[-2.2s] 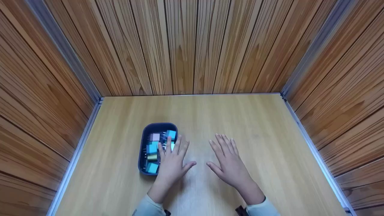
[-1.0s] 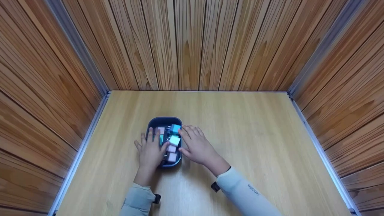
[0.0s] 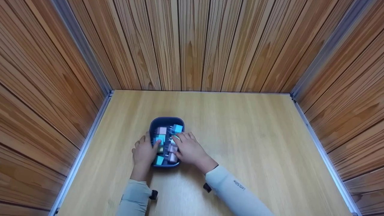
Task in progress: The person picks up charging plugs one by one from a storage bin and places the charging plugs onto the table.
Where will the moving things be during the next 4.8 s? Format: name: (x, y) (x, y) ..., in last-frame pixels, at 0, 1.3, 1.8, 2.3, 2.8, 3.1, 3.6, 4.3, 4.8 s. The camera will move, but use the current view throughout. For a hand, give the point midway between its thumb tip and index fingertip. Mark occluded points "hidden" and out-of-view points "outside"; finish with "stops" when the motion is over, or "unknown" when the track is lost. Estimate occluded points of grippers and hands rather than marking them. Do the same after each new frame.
white charging plug: (174, 140) hidden hidden hidden hidden (184, 128) (192, 126) stops
right hand: (176, 144) (176, 139) (177, 139) (176, 139) (179, 133) (187, 127) (195, 125) stops

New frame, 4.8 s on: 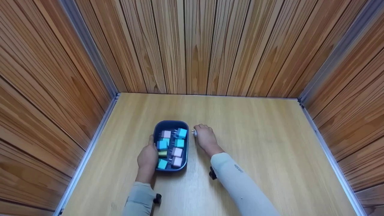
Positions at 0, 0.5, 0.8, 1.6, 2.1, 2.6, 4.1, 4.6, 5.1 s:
right hand: (199, 130) (199, 130) (199, 130) (198, 128) (198, 129) (195, 129) (168, 143) (166, 147) (165, 145)

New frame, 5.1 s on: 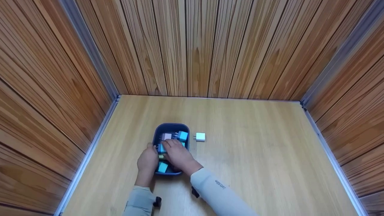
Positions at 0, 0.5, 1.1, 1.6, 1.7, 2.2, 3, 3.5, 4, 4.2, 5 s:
blue charging plug: (161, 148) (162, 148) (166, 145) (173, 142) (175, 142) (181, 140) (191, 141) (195, 141) (197, 142) (199, 143) (199, 145)
right hand: (166, 148) (166, 147) (170, 145) (177, 142) (178, 142) (183, 141) (194, 140) (198, 141) (200, 141) (202, 142) (203, 144)

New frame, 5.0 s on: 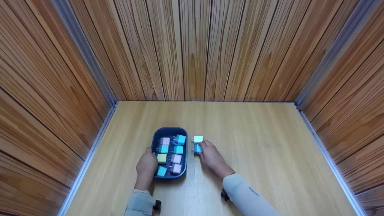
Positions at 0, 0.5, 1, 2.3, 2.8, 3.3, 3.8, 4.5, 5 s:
right hand: (201, 147) (200, 146) (200, 147) (201, 146) (196, 143) (188, 141) (184, 142) (181, 141) (181, 139)

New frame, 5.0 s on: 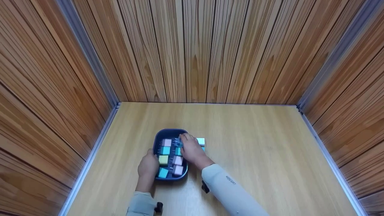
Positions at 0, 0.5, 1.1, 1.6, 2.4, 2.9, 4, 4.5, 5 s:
right hand: (183, 141) (182, 140) (182, 139) (182, 138) (182, 139) (181, 139) (188, 139) (189, 140) (191, 140)

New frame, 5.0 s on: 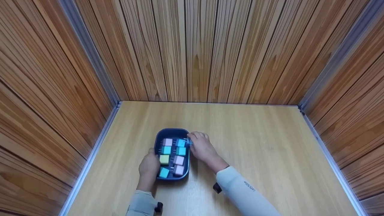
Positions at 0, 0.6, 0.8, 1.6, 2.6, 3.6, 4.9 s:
blue charging plug: (190, 142) (191, 143) (192, 144) (194, 149) (197, 154) (197, 159) (197, 162)
right hand: (192, 139) (193, 141) (194, 142) (196, 148) (199, 152) (199, 157) (199, 159)

